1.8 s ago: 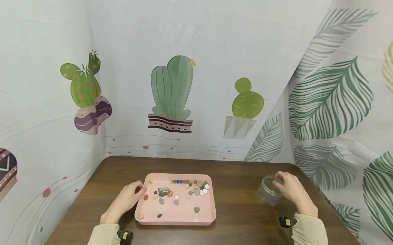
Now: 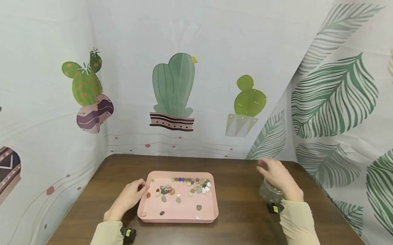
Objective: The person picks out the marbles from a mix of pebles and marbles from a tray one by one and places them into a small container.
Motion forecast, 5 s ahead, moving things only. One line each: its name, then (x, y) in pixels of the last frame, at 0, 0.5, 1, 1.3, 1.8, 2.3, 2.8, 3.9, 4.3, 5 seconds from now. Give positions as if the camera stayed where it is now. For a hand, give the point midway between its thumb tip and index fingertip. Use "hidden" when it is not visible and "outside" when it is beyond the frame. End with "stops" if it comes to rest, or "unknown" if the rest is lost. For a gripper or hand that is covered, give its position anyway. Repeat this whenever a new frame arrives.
yellow marble: (152, 180) (152, 180) (152, 180) (152, 180) (152, 180) (152, 180) (160, 174) (203, 171) (228, 180) (271, 177)
right hand: (260, 167) (213, 155) (173, 166) (161, 173) (156, 182) (152, 184) (162, 178) (205, 175) (229, 182) (272, 178)

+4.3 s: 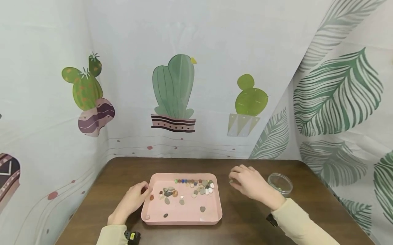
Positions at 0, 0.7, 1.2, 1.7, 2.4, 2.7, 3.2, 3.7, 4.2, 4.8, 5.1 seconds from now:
yellow marble: (231, 180) (275, 177) hidden hidden (279, 191) stops
right hand: (232, 183) (276, 178) (283, 182) (284, 184) (282, 180) (269, 175) (236, 174) (214, 180) (212, 182) stops

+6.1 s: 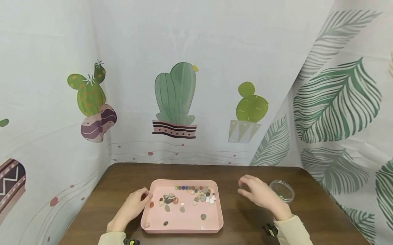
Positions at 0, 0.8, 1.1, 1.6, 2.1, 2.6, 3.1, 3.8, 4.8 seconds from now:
yellow-green marble: (240, 188) (281, 184) (280, 187) (278, 202) stops
right hand: (241, 190) (283, 187) (282, 188) (281, 190) (281, 189) (269, 176) (236, 171) (205, 186) (205, 191)

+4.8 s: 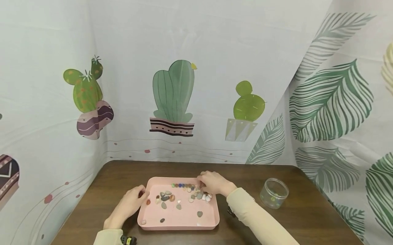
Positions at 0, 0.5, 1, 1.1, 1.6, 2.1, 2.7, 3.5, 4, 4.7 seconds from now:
red marble: (198, 184) (209, 180) (229, 179) (235, 178) (263, 173) (279, 180) hidden hidden hidden hidden
right hand: (202, 189) (211, 184) (231, 181) (236, 180) (263, 175) (280, 183) (280, 188) (273, 181) (238, 176) (207, 180)

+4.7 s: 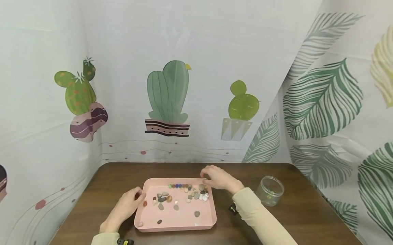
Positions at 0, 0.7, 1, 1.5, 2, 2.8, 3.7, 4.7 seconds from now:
light blue marble: (181, 186) (181, 186) (181, 186) (181, 186) (181, 186) (231, 179) (267, 179) (271, 182)
right hand: (203, 180) (193, 189) (190, 191) (191, 191) (200, 184) (231, 182) (268, 179) (272, 184)

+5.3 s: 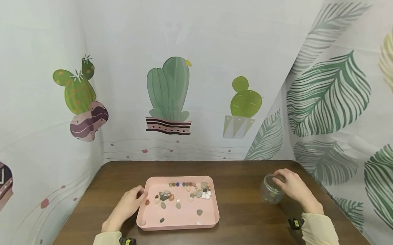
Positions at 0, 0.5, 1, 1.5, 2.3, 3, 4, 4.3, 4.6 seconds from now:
brown marble: (190, 184) (190, 184) (190, 184) (190, 184) (190, 184) (191, 184) (211, 178) (227, 177) (252, 177)
right hand: (275, 178) (259, 169) (231, 168) (211, 179) (193, 185) (193, 189) (213, 182) (229, 181) (252, 180)

